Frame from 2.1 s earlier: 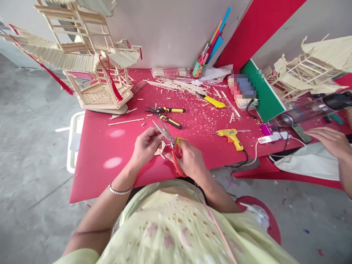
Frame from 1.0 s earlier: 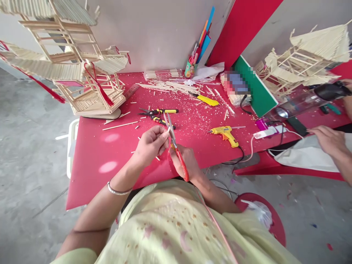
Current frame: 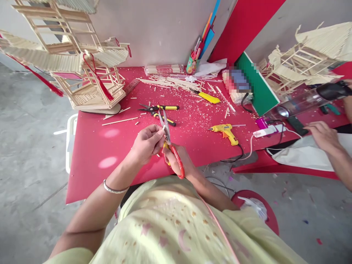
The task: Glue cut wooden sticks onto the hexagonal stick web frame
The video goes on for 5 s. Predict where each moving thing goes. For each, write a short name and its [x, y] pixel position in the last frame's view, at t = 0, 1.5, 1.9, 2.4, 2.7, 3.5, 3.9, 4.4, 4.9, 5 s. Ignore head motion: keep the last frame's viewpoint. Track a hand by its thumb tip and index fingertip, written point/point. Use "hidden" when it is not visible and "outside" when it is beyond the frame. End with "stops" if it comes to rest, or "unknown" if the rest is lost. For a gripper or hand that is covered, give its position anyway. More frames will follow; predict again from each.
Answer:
scissors with red and yellow handles: [168, 143] [173, 125] [184, 122] [170, 119] [175, 128] [164, 138] [166, 135] [170, 130] [166, 126] [167, 123]
short cut wooden stick: [163, 130] [165, 138] [158, 130] [161, 139] [152, 129] [150, 131] [155, 126] [163, 116] [159, 115] [160, 114]
left hand: [169, 130]/[161, 136] [167, 138]/[165, 142] [163, 135]/[160, 135] [164, 136]/[163, 140] [155, 128]/[154, 129] [154, 128]/[150, 129] [160, 122]/[154, 123] [170, 113]/[163, 115] [166, 112]/[161, 113] [166, 112]/[161, 113]
right hand: [165, 148]/[167, 157] [168, 138]/[171, 134] [173, 132]/[178, 131] [158, 127]/[163, 125] [167, 134]/[174, 136] [165, 145]/[166, 143] [166, 141]/[167, 140] [170, 136]/[170, 137] [162, 129]/[161, 133] [161, 128]/[160, 132]

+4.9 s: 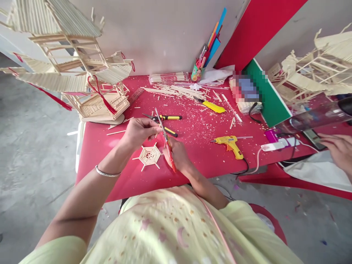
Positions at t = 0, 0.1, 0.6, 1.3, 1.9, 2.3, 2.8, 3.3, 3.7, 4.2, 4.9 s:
scissors with red and yellow handles: [166, 141] [167, 138] [188, 126] [184, 128] stops
short cut wooden stick: [158, 132] [159, 130] [148, 135] [140, 148] [148, 144] stops
left hand: [165, 129]/[160, 130] [165, 130]/[161, 129] [151, 133]/[150, 132] [141, 150]/[138, 152] [142, 145]/[146, 146] [144, 144]/[146, 147] stops
right hand: [161, 144]/[160, 147] [161, 144]/[159, 148] [184, 130]/[191, 132] [160, 155]/[155, 153] [165, 154]/[156, 151] stops

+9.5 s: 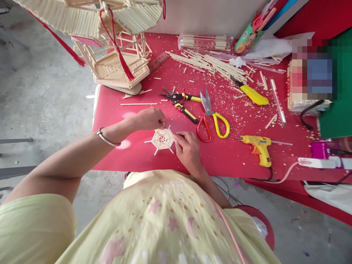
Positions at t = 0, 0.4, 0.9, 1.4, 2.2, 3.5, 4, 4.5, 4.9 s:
short cut wooden stick: [163, 128] [164, 128] [163, 128] [164, 129] [163, 128] [163, 127] [163, 127] [157, 116] [156, 116]
yellow hot glue gun: [259, 145] [259, 145] [259, 145] [259, 145] [259, 145] [259, 143] [230, 134] [190, 120] [184, 117]
left hand: [160, 127]/[161, 130] [160, 127]/[161, 130] [160, 127]/[161, 130] [159, 126]/[161, 130] [159, 127]/[162, 130] [159, 127]/[161, 130] [158, 126]/[160, 128] [158, 116]/[156, 117] [155, 115]/[154, 116]
right hand: [177, 140]/[170, 134] [178, 140]/[171, 134] [177, 140]/[171, 134] [177, 140]/[170, 134] [177, 140]/[170, 134] [259, 155]/[266, 148] unknown

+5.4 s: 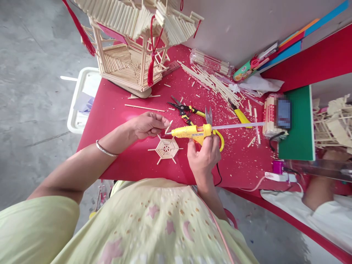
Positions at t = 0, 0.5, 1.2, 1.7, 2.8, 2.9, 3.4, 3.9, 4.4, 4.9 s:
short cut wooden stick: [169, 127] [168, 127] [169, 133] [169, 134] [169, 138] stops
yellow hot glue gun: [196, 133] [196, 133] [206, 131] [206, 131] [234, 161] stops
left hand: [170, 128]/[166, 127] [170, 128]/[166, 127] [171, 133]/[169, 132] [171, 134]/[168, 133] [165, 135]/[165, 138] stops
right hand: [193, 141]/[200, 134] [194, 140]/[201, 134] [201, 138]/[211, 133] [203, 139]/[211, 136] [175, 159]/[173, 151] [175, 159]/[173, 151] stops

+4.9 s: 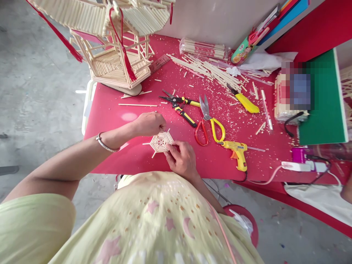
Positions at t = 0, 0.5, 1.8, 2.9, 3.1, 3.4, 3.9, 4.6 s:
long wooden stick: hidden hidden hidden [179, 85] [157, 106] [127, 134] [130, 148] [133, 145]
left hand: [159, 128]/[161, 132] [152, 124]/[156, 127] [173, 96]/[171, 95] [174, 85]/[177, 90] [162, 112]/[155, 110] [129, 137]/[129, 133] [138, 142]/[141, 141] [142, 138]/[144, 138]
right hand: [167, 153]/[166, 145] [167, 153]/[166, 145] [208, 89]/[203, 90] [195, 112]/[193, 113] [162, 146]/[162, 143] [179, 148]/[175, 146] [176, 151]/[175, 146] [175, 149]/[174, 148]

